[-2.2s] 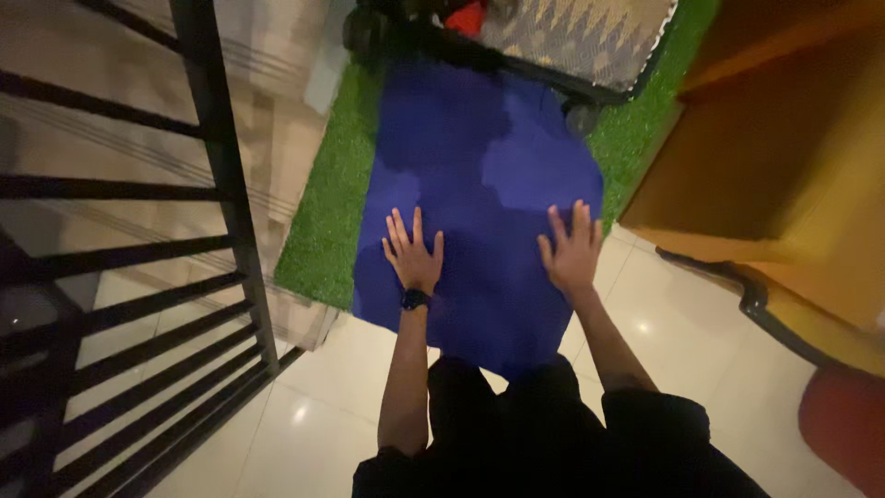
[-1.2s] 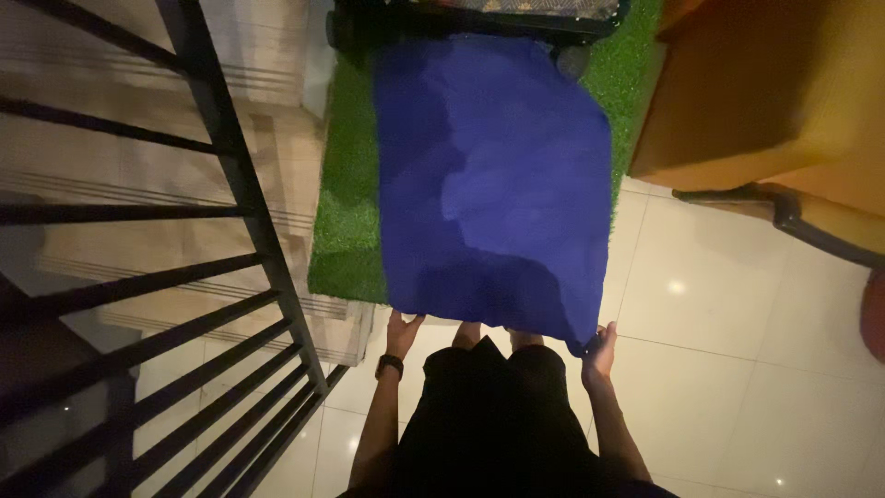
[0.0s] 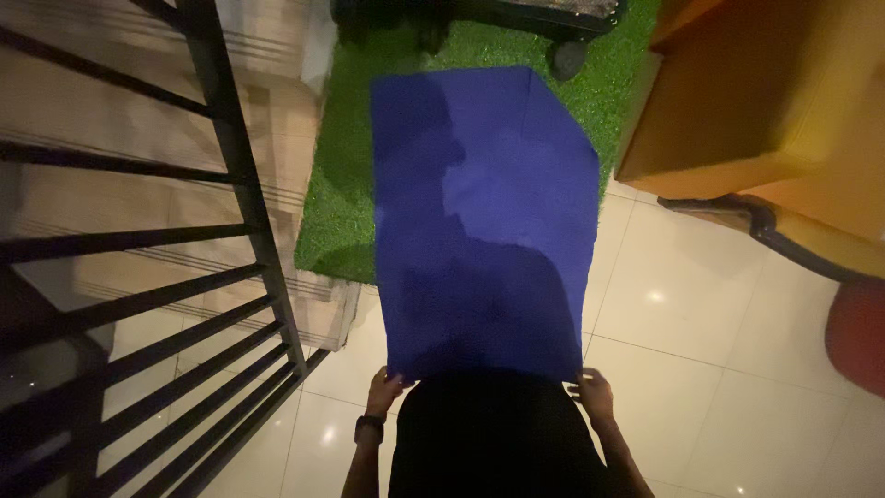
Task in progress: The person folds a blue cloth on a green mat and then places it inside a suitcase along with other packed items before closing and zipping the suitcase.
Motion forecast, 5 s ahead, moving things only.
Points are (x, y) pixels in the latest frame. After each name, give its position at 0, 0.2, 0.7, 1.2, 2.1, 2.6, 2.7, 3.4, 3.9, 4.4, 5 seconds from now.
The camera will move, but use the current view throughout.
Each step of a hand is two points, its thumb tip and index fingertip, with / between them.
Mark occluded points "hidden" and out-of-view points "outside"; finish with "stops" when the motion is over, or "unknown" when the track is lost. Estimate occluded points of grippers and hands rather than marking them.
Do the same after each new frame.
blue cloth: (484, 228) (466, 213) (463, 175) (467, 165) (473, 220) (485, 230) (480, 226) (476, 212) (467, 221) (463, 213) (474, 214)
left hand: (403, 366)/(404, 359) (380, 331)/(376, 321) (368, 180)/(364, 168) (406, 235)/(374, 228) (383, 296)/(369, 298) (412, 288)/(398, 275) (432, 270)/(418, 251) (459, 244)/(438, 219) (377, 221)/(378, 213) (380, 208)/(380, 204) (384, 214)/(379, 209)
right hand: (571, 364)/(570, 363) (587, 328)/(588, 311) (574, 171)/(567, 175) (556, 152)/(593, 139) (584, 297)/(590, 304) (563, 258)/(573, 239) (544, 227)/(546, 200) (572, 157)/(582, 144) (542, 218)/(548, 209) (550, 219)/(555, 211) (581, 212)/(587, 207)

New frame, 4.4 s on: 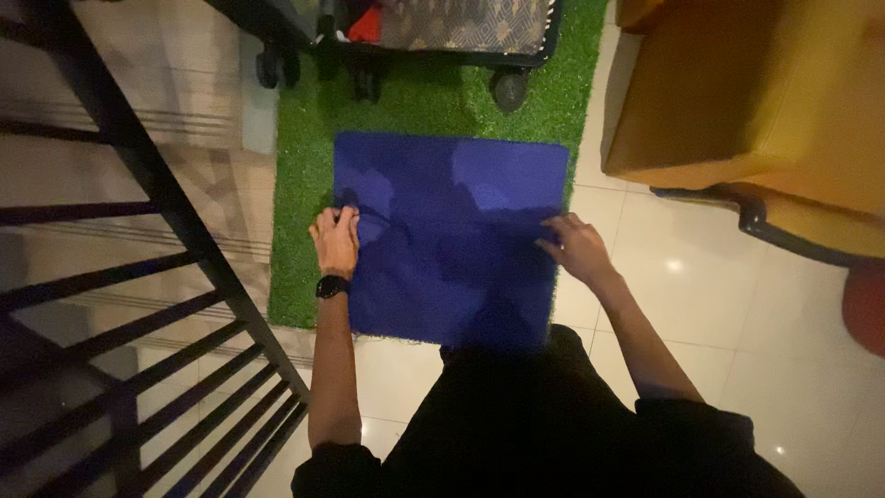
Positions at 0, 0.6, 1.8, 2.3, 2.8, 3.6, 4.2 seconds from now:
blue cloth: (449, 239) (460, 237) (465, 220) (464, 220) (468, 231) (492, 264) (470, 305)
left hand: (353, 219)/(353, 213) (357, 227)/(351, 221) (359, 153)/(356, 130) (350, 208)/(354, 195) (394, 201)/(395, 181) (408, 219)/(368, 210) (574, 360)/(566, 329)
right hand: (542, 239)/(547, 229) (573, 227)/(580, 221) (562, 157)/(562, 145) (578, 210)/(576, 203) (534, 218)/(540, 192) (562, 222)/(586, 189) (578, 276)/(582, 256)

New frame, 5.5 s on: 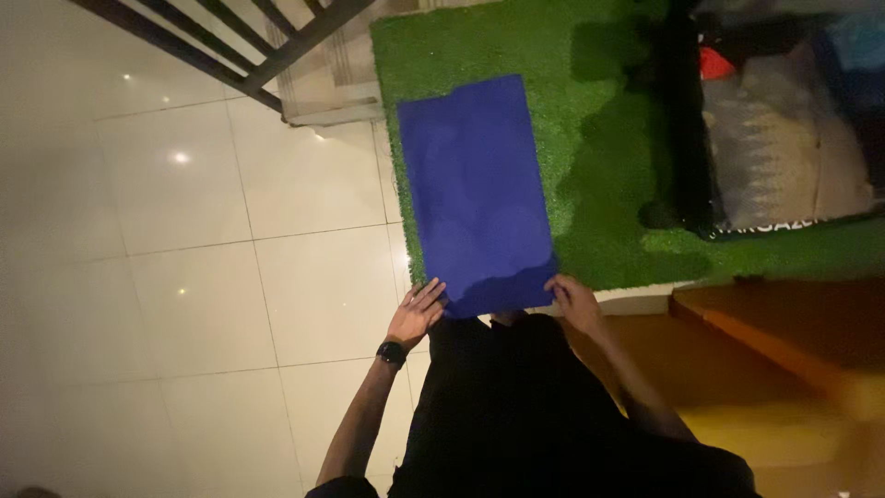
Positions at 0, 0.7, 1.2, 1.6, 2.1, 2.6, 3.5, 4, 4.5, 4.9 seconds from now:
blue cloth: (478, 199) (489, 205) (469, 200) (454, 166) (474, 137) (462, 127) (511, 138) stops
left hand: (441, 312)/(444, 298) (459, 338)/(461, 308) (535, 294)/(527, 280) (523, 251)/(514, 235) (541, 244)/(529, 221) (490, 246)/(494, 230) (493, 264)/(495, 245) (537, 245)/(532, 205) (535, 268)/(545, 236) (532, 279)/(544, 245)
right hand: (554, 284)/(549, 279) (569, 287)/(574, 273) (537, 172)/(543, 172) (491, 73)/(504, 62) (520, 26)/(537, 10) (501, 5)/(502, 6) (486, 59)/(478, 34) (498, 193)/(483, 175) (509, 216)/(489, 198) (502, 162)/(479, 145)

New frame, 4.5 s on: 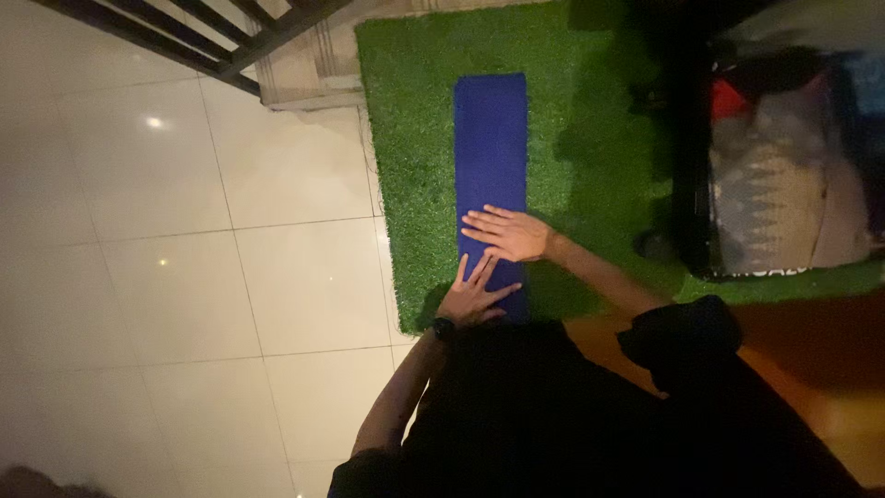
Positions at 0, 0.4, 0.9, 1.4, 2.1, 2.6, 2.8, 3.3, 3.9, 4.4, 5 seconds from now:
blue cloth: (492, 194) (492, 194) (492, 194) (481, 168) (485, 202) (489, 249) (487, 256) (480, 261) (484, 244) (480, 236) (497, 147)
left hand: (506, 315)/(521, 283) (502, 325)/(518, 290) (501, 319)/(506, 285) (463, 90)/(439, 69) (461, 164)/(466, 135) (470, 301)/(475, 284) (468, 314)/(474, 297) (469, 265)/(461, 248) (486, 219)/(478, 181) (473, 194)/(466, 178) (478, 120)/(461, 92)
right hand: (485, 256)/(465, 231) (484, 200)/(461, 175) (462, 95)/(453, 43) (510, 86)/(524, 75) (520, 160)/(520, 142) (515, 300)/(512, 285) (509, 321)/(504, 300) (495, 297)/(499, 287) (488, 215)/(501, 177) (506, 194)/(506, 188) (522, 105)/(532, 88)

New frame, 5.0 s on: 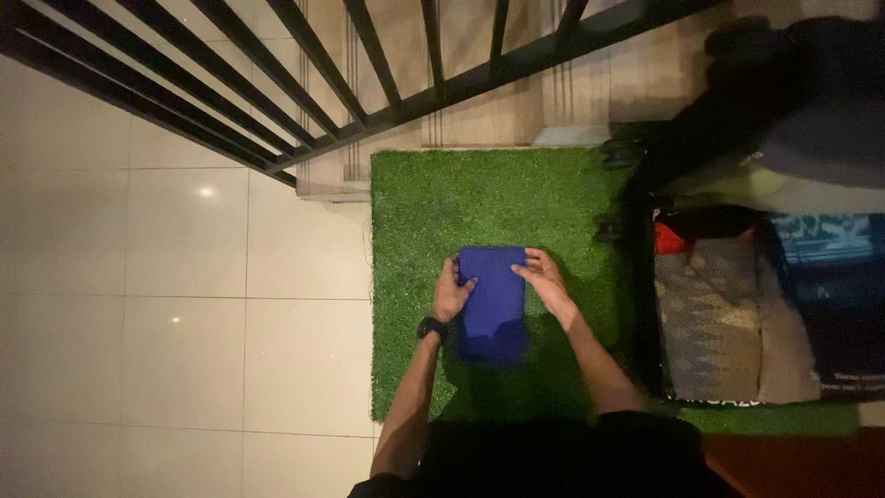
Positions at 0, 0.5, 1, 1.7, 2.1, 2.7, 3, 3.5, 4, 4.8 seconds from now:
left hand: (477, 279)/(463, 256) (469, 280)/(455, 255) (496, 288)/(489, 263) (496, 300)/(490, 272) (494, 304)/(482, 272) (483, 335)/(454, 298) (502, 363)/(490, 322) (492, 376)/(492, 343) (480, 275)/(458, 259) (479, 282)/(465, 265)
right hand: (514, 267)/(524, 252) (515, 269)/(523, 257) (494, 286)/(493, 261) (500, 299)/(501, 269) (496, 301)/(495, 271) (519, 286)/(535, 255) (499, 334)/(502, 300) (518, 380)/(507, 350) (527, 304)/(532, 292) (510, 296)/(512, 269)

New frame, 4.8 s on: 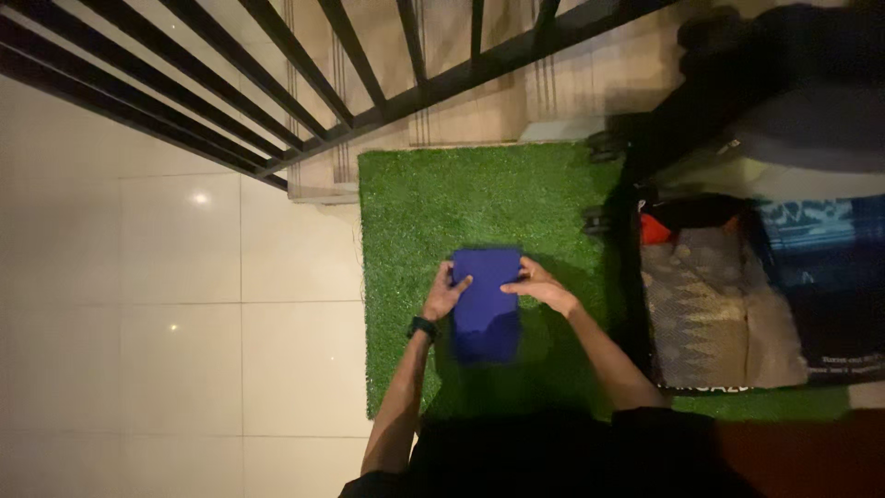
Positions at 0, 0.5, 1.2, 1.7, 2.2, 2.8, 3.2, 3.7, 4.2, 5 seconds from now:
blue cloth: (485, 304) (486, 314) (486, 308) (487, 327) (482, 329) (480, 322) (473, 335) (497, 337) (684, 271) (693, 188)
left hand: (473, 276)/(460, 260) (467, 320)/(471, 269) (468, 305)/(472, 279) (450, 311)/(465, 304) (477, 322)/(476, 297) (478, 328)/(464, 295) (460, 324)/(460, 309) (473, 323)/(474, 313) (660, 244)/(646, 233) (668, 177)/(670, 159)
right hand: (504, 289)/(506, 264) (504, 315)/(519, 268) (511, 301)/(507, 289) (524, 325)/(499, 321) (481, 330)/(485, 301) (479, 336)/(504, 294) (487, 333)/(496, 304) (522, 320)/(527, 301) (712, 279)/(711, 255) (707, 182)/(722, 170)

